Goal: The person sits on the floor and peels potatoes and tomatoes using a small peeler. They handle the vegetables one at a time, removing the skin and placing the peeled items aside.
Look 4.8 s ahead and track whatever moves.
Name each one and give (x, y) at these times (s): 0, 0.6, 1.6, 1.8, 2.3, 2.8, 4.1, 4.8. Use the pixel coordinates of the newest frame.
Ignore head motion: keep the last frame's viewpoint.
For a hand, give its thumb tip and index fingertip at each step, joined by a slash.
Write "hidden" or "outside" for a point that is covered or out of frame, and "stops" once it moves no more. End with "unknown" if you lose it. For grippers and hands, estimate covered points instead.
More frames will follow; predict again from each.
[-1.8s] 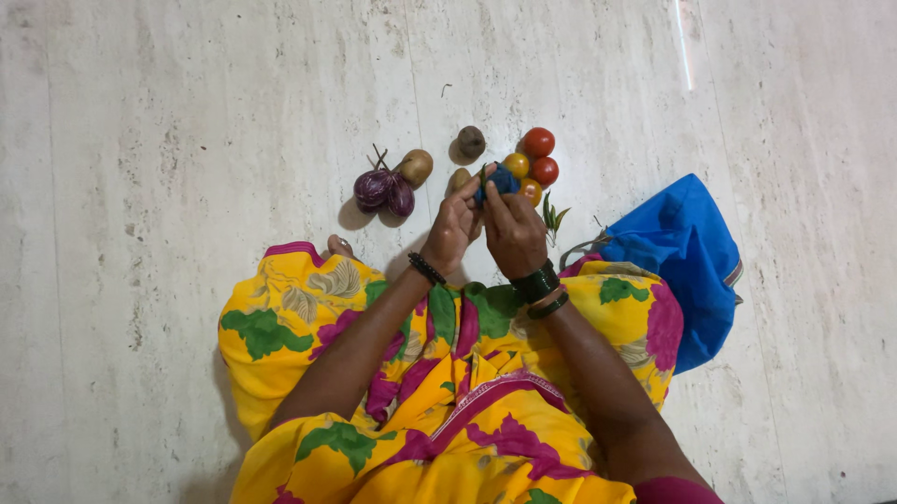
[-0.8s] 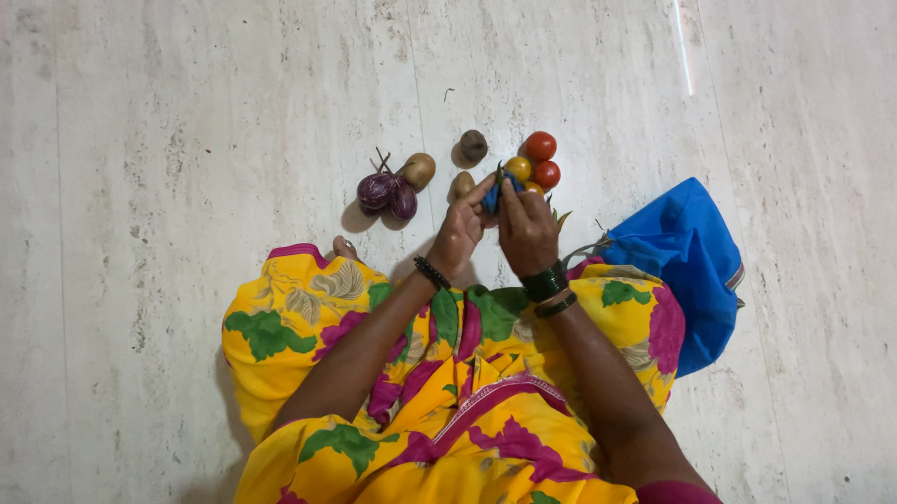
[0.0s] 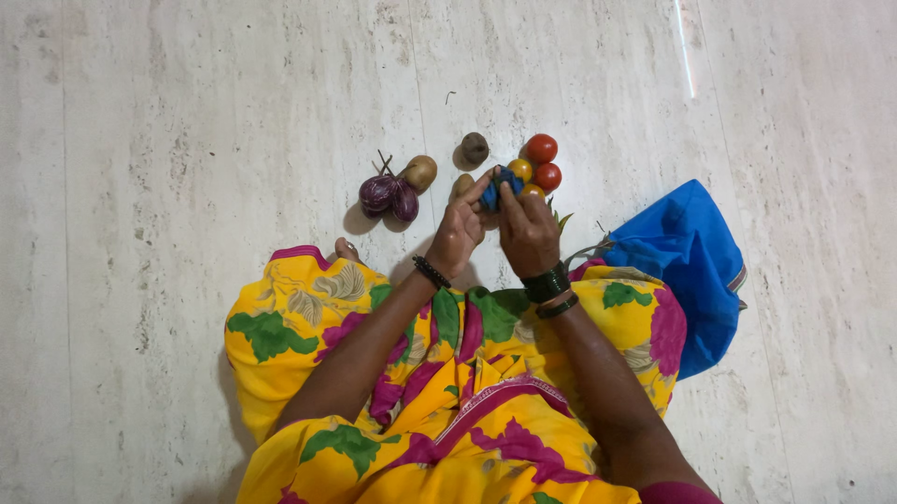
green chili pepper: (499, 183) (511, 178) (499, 185) (517, 181) (519, 178) (504, 181) (507, 178) (518, 176)
right hand: (505, 206)/(503, 183) (516, 196)/(518, 175) (504, 209)/(503, 186) (520, 196)/(524, 175) (522, 194)/(525, 173) (510, 200)/(513, 181) (513, 197)/(515, 178) (522, 195)/(524, 174)

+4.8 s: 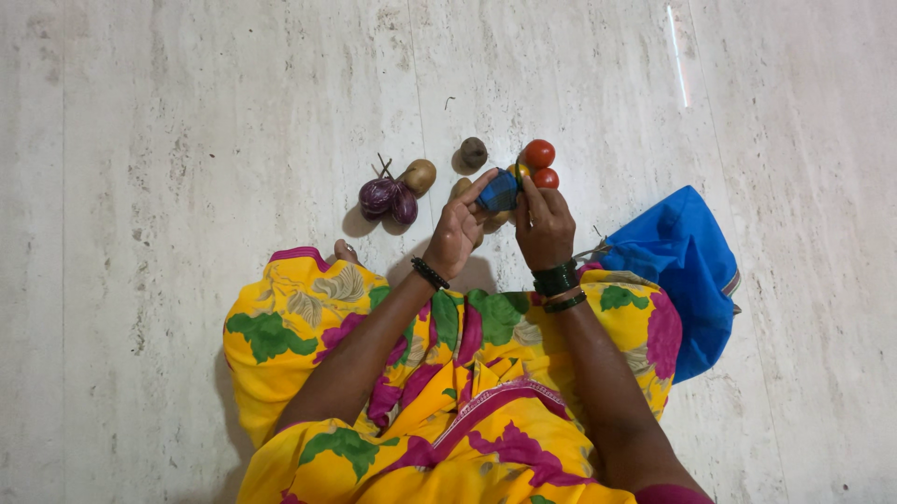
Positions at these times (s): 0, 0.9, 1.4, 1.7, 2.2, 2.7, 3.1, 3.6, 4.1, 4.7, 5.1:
green chili pepper: (519, 176) (496, 187) (509, 192) (497, 190) (491, 187) (490, 189) (522, 176) (508, 179) (494, 185) (495, 187) (500, 192)
right hand: (522, 195)/(525, 175) (502, 207)/(506, 190) (512, 202)/(522, 195) (508, 204)/(510, 196) (500, 209)/(501, 192) (497, 211)/(499, 195) (523, 192)/(528, 178) (514, 197)/(518, 186) (506, 205)/(507, 192) stops

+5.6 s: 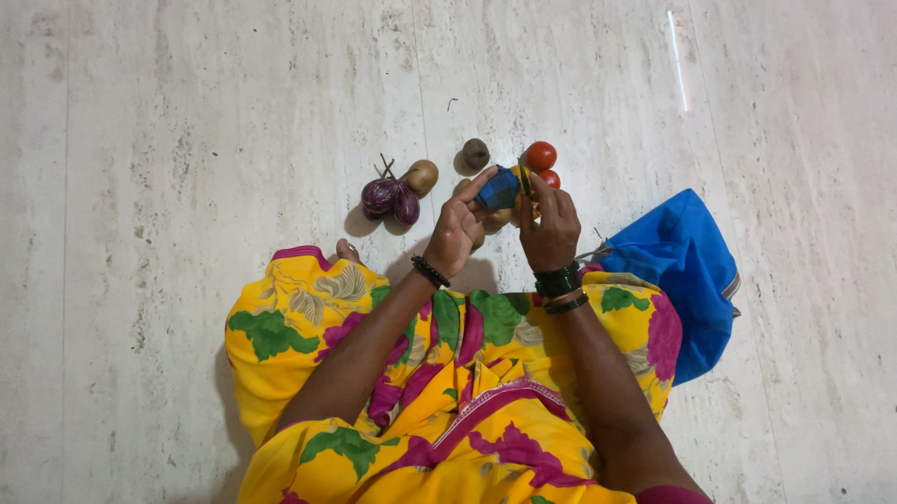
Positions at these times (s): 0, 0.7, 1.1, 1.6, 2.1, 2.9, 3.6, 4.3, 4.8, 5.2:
small blue cloth: (498, 189) (497, 189) (498, 190) (499, 192) (497, 193) (500, 188) (504, 197) (508, 197) (514, 196) (551, 180)
green chili pepper: (524, 179) (504, 192) (526, 181) (525, 182) (510, 186) (509, 191) (508, 195) (497, 200) (489, 203) (486, 191)
left hand: (450, 189)/(493, 171) (458, 190)/(494, 171) (454, 190)/(494, 172) (454, 190)/(496, 173) (452, 192)/(496, 172) (456, 186)/(498, 169) (474, 194)/(510, 173) (467, 195)/(520, 191) (471, 185)/(504, 177) (460, 183)/(499, 167)
right hand: (526, 195)/(532, 174) (510, 205)/(512, 191) (527, 194)/(534, 185) (526, 194)/(530, 182) (515, 202)/(516, 187) (527, 197)/(528, 183) (505, 206)/(518, 197) (505, 201)/(512, 184) (511, 197)/(524, 176) (547, 182)/(568, 160)

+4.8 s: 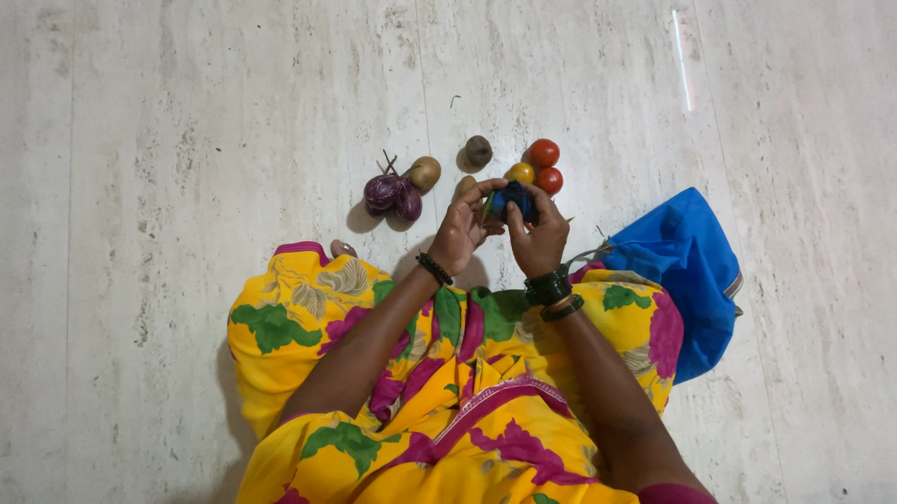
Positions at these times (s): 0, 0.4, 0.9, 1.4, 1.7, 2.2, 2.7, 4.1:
small blue cloth: (513, 202) (549, 186) (496, 212) (524, 229) (528, 239) (600, 202) (731, 291) hidden
green chili pepper: (488, 209) (485, 196) hidden hidden hidden (542, 232) stops
left hand: (471, 191)/(503, 183) (460, 189)/(498, 174) (460, 196)/(506, 176) (480, 218)/(521, 208) (503, 244)/(529, 228) (485, 235)/(510, 221) stops
right hand: (510, 203)/(523, 182) (545, 188)/(565, 167) (504, 215)/(494, 190) (507, 228)/(507, 218) (509, 244)/(514, 232) (590, 193)/(594, 184) (712, 279)/(713, 279) (678, 262)/(675, 254)

